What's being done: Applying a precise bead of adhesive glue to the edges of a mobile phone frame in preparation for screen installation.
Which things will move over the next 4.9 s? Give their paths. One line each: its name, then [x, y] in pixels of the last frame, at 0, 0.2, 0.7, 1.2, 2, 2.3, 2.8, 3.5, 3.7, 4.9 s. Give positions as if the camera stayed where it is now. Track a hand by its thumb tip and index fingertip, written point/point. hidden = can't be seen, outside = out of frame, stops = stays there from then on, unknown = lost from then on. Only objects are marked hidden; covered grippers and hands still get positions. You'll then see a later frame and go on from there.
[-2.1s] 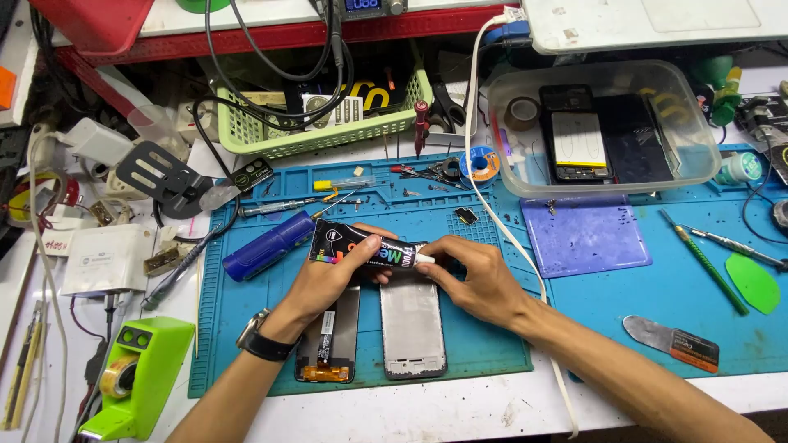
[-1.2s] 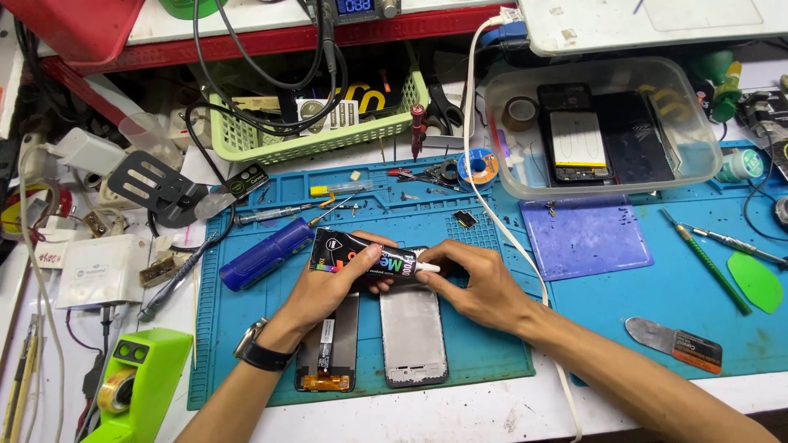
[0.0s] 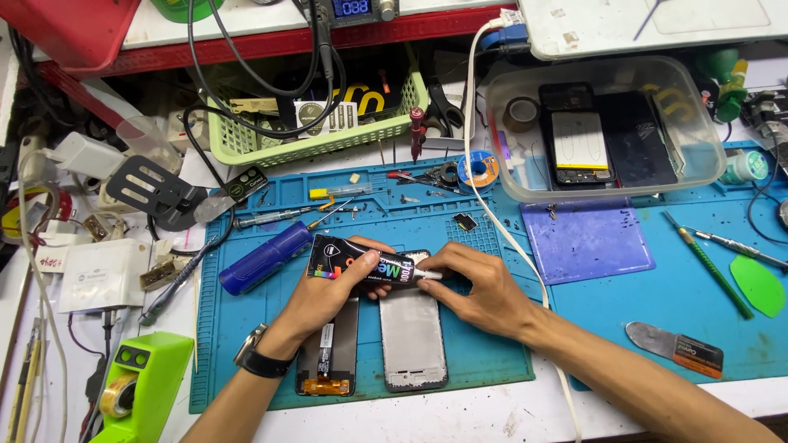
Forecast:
black glue tube: [362, 263] [361, 263] [358, 268] [354, 260] [337, 250] [335, 250] [329, 251] [345, 246] [331, 220] [316, 261]
small white glue cap: [432, 274] [431, 276] [428, 279] [430, 269] [437, 233] [439, 221] stops
grey phone frame with black rim: [412, 325] [412, 325] [412, 325] [412, 325] [412, 325] [412, 325] [412, 325] [426, 314] [421, 308] [419, 309]
left hand: [374, 256]/[392, 253] [374, 255]/[392, 252] [374, 258]/[390, 253] [364, 254]/[383, 250] [348, 242]/[366, 242] [342, 240]/[363, 238] [328, 235]/[364, 236] [373, 253]/[377, 222] [349, 231]/[362, 227] [332, 250]/[344, 237]
right hand: [423, 279]/[415, 268] [423, 280]/[414, 269] [420, 282]/[411, 270] [426, 272]/[415, 258] [435, 242]/[424, 233] [442, 254]/[430, 238] [432, 305]/[432, 239] [419, 271]/[422, 265] [406, 287]/[387, 246] [387, 292]/[392, 271]

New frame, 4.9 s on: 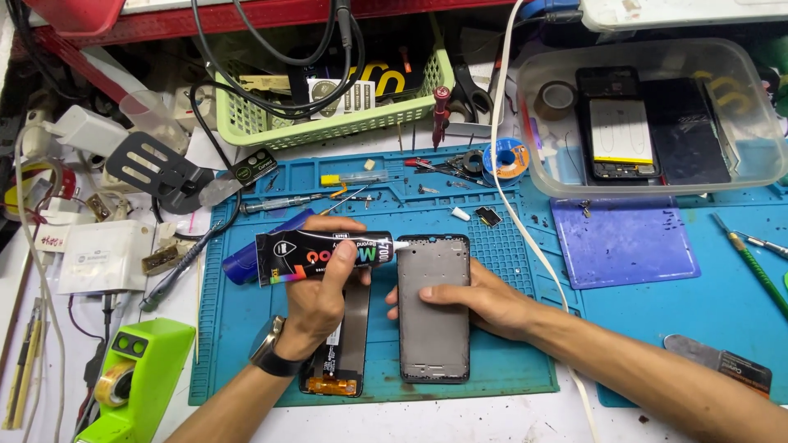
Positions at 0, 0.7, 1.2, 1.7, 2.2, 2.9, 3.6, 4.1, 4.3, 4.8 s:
black glue tube: [325, 253] [328, 256] [326, 258] [323, 258] [321, 259] stops

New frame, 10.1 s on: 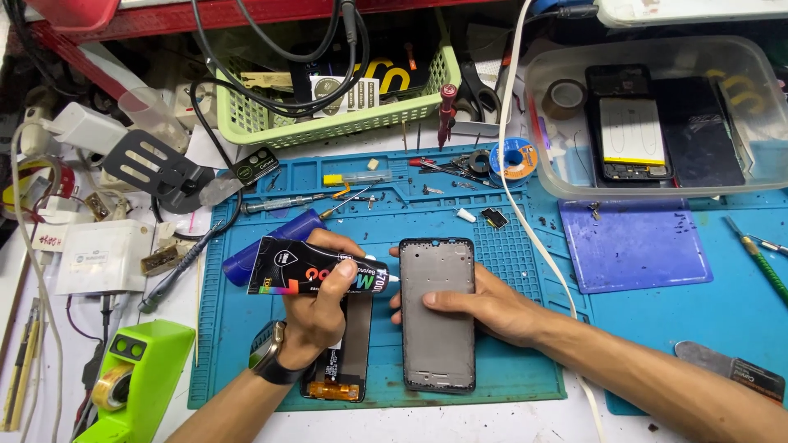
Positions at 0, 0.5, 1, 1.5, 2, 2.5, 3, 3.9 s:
black glue tube: [320, 272] [319, 272] [319, 274] [320, 272] [320, 271] [317, 269] [317, 268] [306, 261]
left hand: [348, 261]/[360, 255] [348, 260]/[360, 257] [349, 262]/[361, 257] [350, 261]/[362, 254] [346, 258]/[358, 249] [340, 255]/[352, 246] [341, 257]/[351, 247] [322, 242]/[334, 235]
right hand: [407, 293]/[396, 268] [409, 290]/[396, 273] [407, 290]/[395, 270] [405, 292]/[397, 267] [408, 294]/[399, 267] [412, 294]/[399, 271] [409, 292]/[399, 270] [411, 321]/[398, 279]

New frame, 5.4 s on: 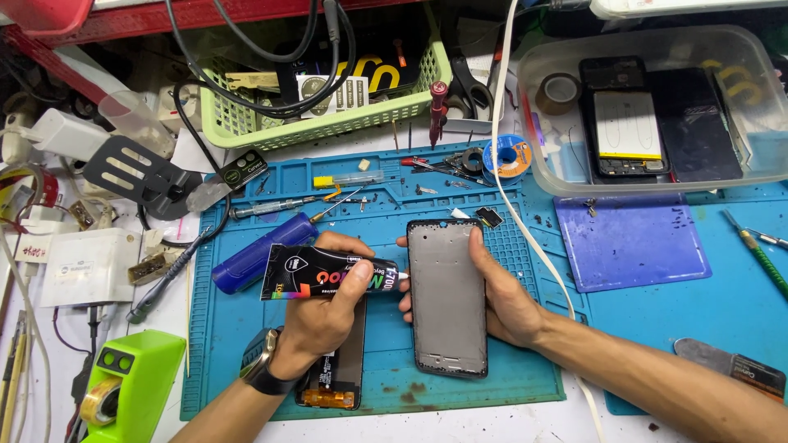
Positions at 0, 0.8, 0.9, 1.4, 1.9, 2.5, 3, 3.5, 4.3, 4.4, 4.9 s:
black glue tube: [331, 276] [330, 279] [330, 279] [331, 277] [329, 279] [337, 285] [341, 298] [340, 295] [339, 294] stops
left hand: [365, 259]/[373, 253] [362, 260]/[369, 254] [365, 264]/[370, 256] [362, 261]/[367, 251] [361, 262]/[366, 251] [375, 277]/[379, 275] [379, 291]/[385, 286] [376, 289]/[381, 285] [374, 287]/[380, 283] [372, 285]/[379, 277] [369, 282]/[375, 272]
right hand: [478, 229]/[403, 245] [471, 228]/[400, 243] [470, 230]/[401, 244] [465, 231]/[401, 243] [465, 231]/[401, 243] [465, 234]/[402, 243] stops

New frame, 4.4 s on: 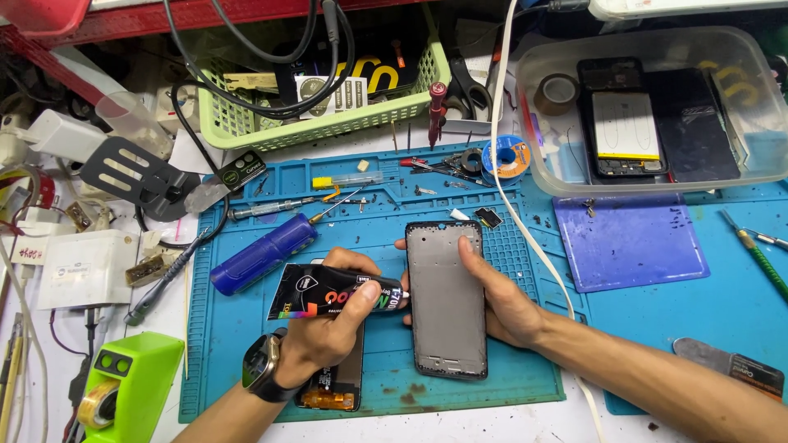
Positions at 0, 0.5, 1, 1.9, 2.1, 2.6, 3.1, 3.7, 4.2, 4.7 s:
black glue tube: [337, 294] [334, 292] [331, 287] [345, 272] [348, 273] [363, 284] stops
grey phone frame with black rim: [446, 299] [447, 299] [446, 300] [464, 262] [461, 263] stops
left hand: [371, 287]/[378, 278] [368, 284]/[374, 273] [363, 277]/[369, 265] [376, 273]/[385, 264] [380, 271]/[389, 264] [391, 283]/[401, 276] [392, 283]/[401, 275] [388, 278]/[398, 271] stops
right hand: [462, 238]/[399, 246] [462, 240]/[398, 247] [460, 239]/[397, 246] [471, 205]/[419, 217] [465, 208]/[422, 218] [451, 208]/[435, 215] [443, 216]/[435, 215] [438, 221]/[434, 216] stops

